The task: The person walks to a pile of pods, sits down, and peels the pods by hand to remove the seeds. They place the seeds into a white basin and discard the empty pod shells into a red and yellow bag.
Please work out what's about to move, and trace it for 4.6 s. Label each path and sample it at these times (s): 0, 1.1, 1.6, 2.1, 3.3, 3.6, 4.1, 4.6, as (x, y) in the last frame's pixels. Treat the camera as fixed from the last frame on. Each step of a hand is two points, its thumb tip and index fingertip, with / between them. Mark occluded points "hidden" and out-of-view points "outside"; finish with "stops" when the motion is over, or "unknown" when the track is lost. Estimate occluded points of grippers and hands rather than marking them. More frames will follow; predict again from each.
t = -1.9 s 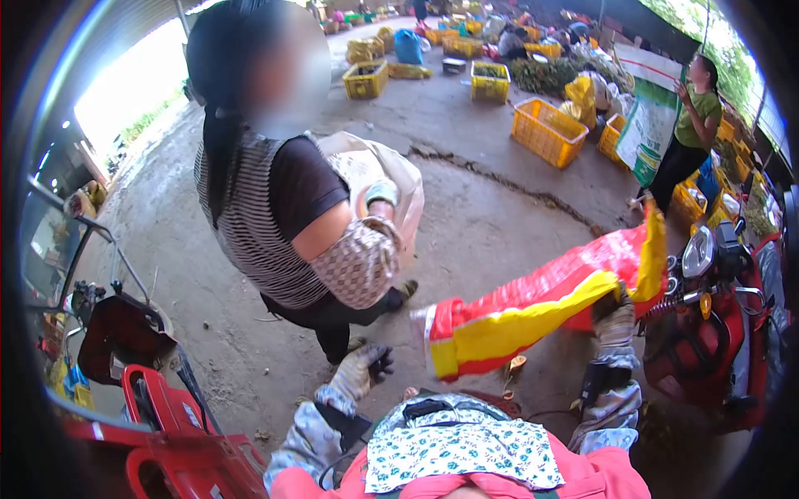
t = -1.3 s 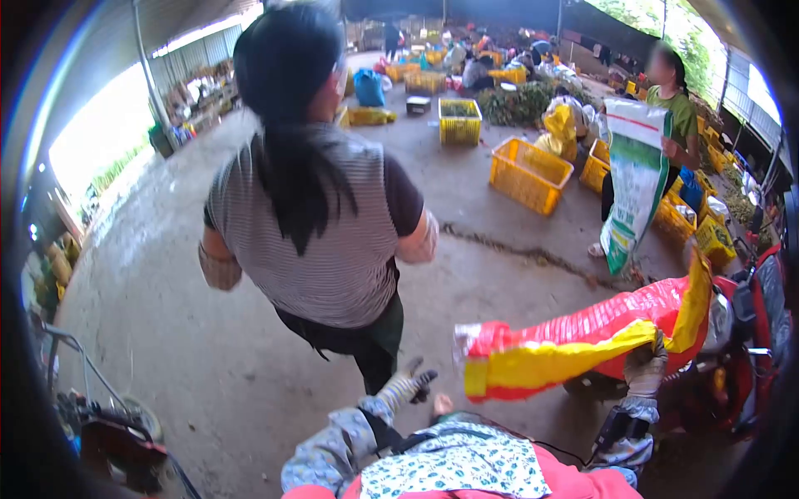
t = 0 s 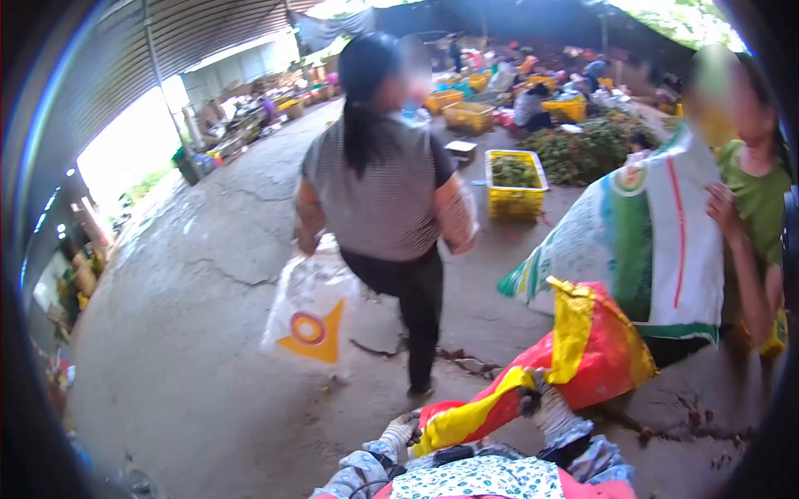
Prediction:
red and yellow woven bag: (549, 368) (471, 317) (416, 197) (448, 131) (472, 94) (491, 72) (476, 63) (449, 54)
left hand: (420, 418)/(421, 416) (383, 350)/(380, 344) (429, 226)/(434, 219) (445, 159)/(458, 155) (442, 103)/(440, 102) (466, 75)/(469, 73) (473, 59)/(481, 59) (444, 49)/(452, 50)
right hand: (538, 369)/(528, 370) (539, 314)/(530, 318) (432, 193)/(437, 186) (468, 160)/(475, 158) (496, 83)/(496, 81) (519, 71)/(526, 73) (487, 67)/(486, 56) (464, 51)/(462, 48)

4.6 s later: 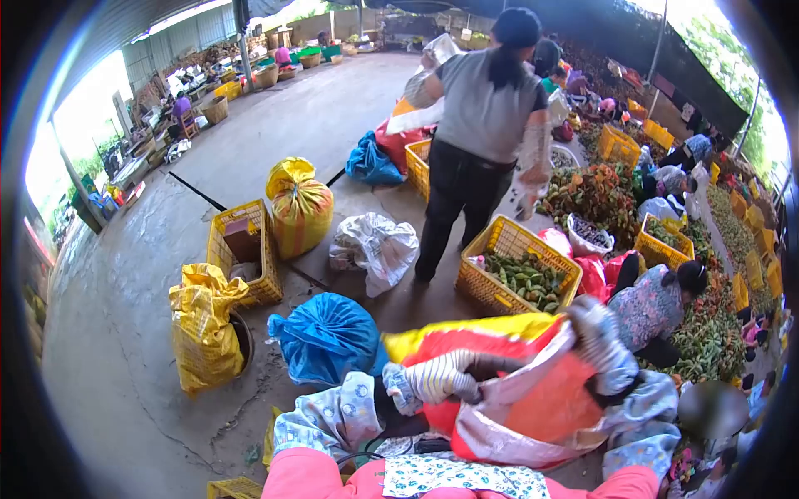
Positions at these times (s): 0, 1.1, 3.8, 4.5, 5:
red and yellow woven bag: (499, 387) (489, 162) (542, 195) (525, 173) (527, 210)
left hand: (479, 401)/(519, 366) (427, 168)/(431, 164) (525, 168)/(526, 172) (519, 147)/(520, 144) (523, 184)/(523, 183)
right hand: (564, 331)/(562, 314) (499, 127)/(503, 112) (542, 206)/(540, 207) (555, 245)/(553, 247) (555, 254)/(555, 257)

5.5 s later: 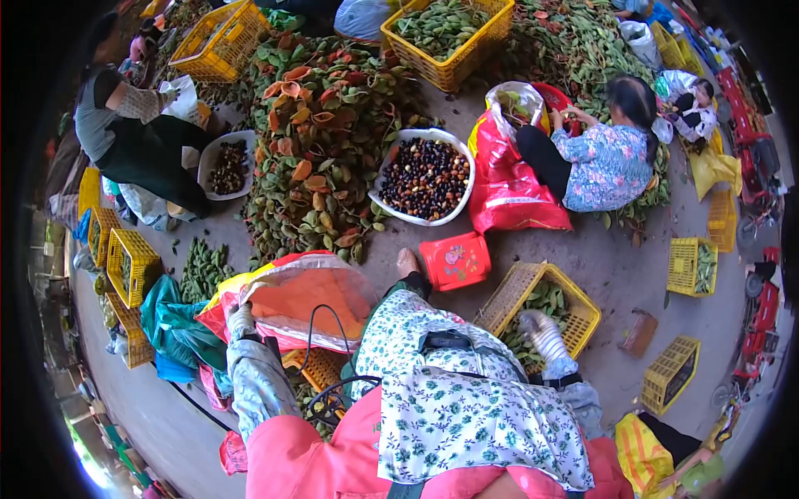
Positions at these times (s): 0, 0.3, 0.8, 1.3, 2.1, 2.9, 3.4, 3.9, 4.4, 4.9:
red and yellow woven bag: (293, 302) (295, 293) (290, 290) (290, 288) (300, 273) (300, 256) stops
orange-red pod: (392, 153) (392, 153) (392, 153) (392, 153) (392, 153) (390, 156) (412, 153) (404, 144) (413, 149) (413, 164)
left hand: (247, 301)/(241, 303) (245, 281)/(243, 289) (263, 293)/(262, 290) (262, 273)/(261, 277) (299, 240)/(282, 250) (400, 180)/(395, 175) (404, 155)/(401, 157) (402, 144)/(400, 140) (416, 158)/(407, 144) (414, 171)/(411, 156)
right hand: (524, 320)/(521, 314) (540, 285)/(537, 280) (553, 220)/(550, 217) (540, 256)/(540, 253) (491, 154)/(488, 152) (397, 157)/(390, 152) (408, 146)/(403, 154) (408, 145)/(404, 145) (414, 145)/(409, 147) (418, 168)/(408, 164)

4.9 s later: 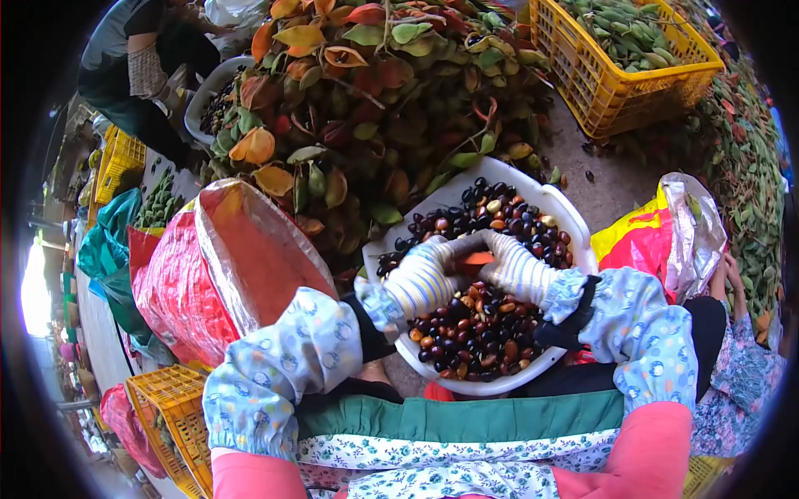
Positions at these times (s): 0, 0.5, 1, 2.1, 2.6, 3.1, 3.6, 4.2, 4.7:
orange-red pod: (476, 259) hidden hidden hidden hidden hidden hidden hidden (265, 329)
yellow-green pod: hidden hidden hidden (685, 418) (465, 305) (434, 272) (355, 273) (297, 298) (269, 310)
left hand: (466, 280)/(480, 239) (257, 274)/(259, 256) (272, 286)/(259, 267) unknown
right hand: (481, 272)/(465, 247) (503, 243)/(487, 238) (445, 191)/(438, 171) unknown

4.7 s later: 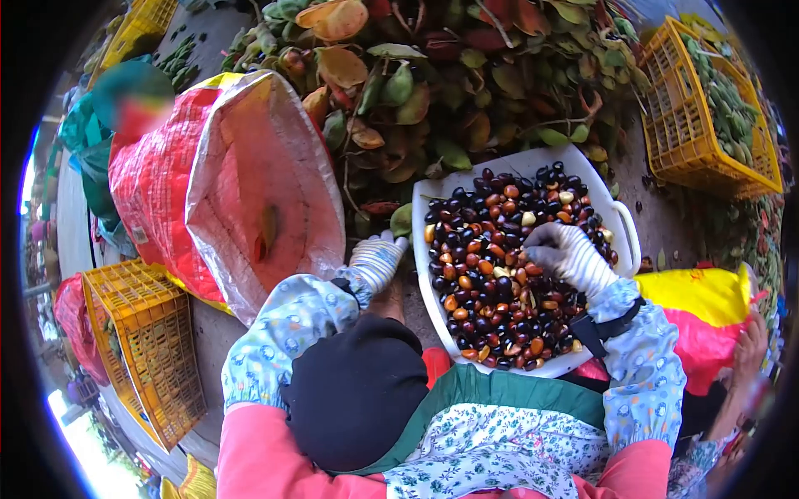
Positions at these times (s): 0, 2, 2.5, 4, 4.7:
small yellow-green pod: hidden (482, 258) hidden (273, 218) (273, 218)
green pod with stem: (552, 137) (552, 137) (550, 134) (475, 174) (501, 204)
left hand: (395, 253)/(399, 245) (489, 271)/(517, 223) (278, 206)/(259, 157) (504, 199)/(517, 187) (495, 250)/(505, 220)
right hand: (529, 256)/(530, 249) (509, 274)/(498, 258) (566, 149)/(566, 131) (496, 241)/(510, 194) (508, 259)/(497, 225)

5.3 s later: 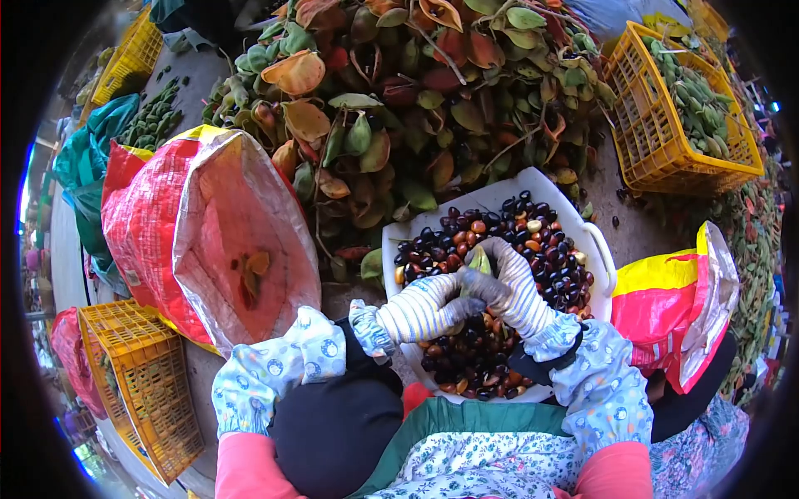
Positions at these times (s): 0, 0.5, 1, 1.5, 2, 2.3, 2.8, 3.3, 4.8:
green pod with stem: (479, 263) (454, 268) (442, 311) hidden hidden hidden hidden hidden hidden
long green pod: hidden hidden hidden hidden (410, 232) (440, 267) (441, 281) (439, 294) hidden
left hand: (482, 308)/(484, 289) (438, 246)/(451, 275) (450, 310)/(426, 308) (252, 273)/(240, 243) (409, 280)/(406, 233) (437, 305)/(440, 256) (428, 276)/(438, 281) (446, 309)/(445, 299) (274, 275)/(263, 236)
right hand: (464, 273)/(473, 257) (465, 263)/(467, 252) (469, 311)/(456, 293) (424, 212)/(433, 194) (434, 248)/(426, 243) (467, 264)/(461, 260) (446, 289)/(440, 268) (442, 313)/(443, 277) (389, 220)/(401, 206)

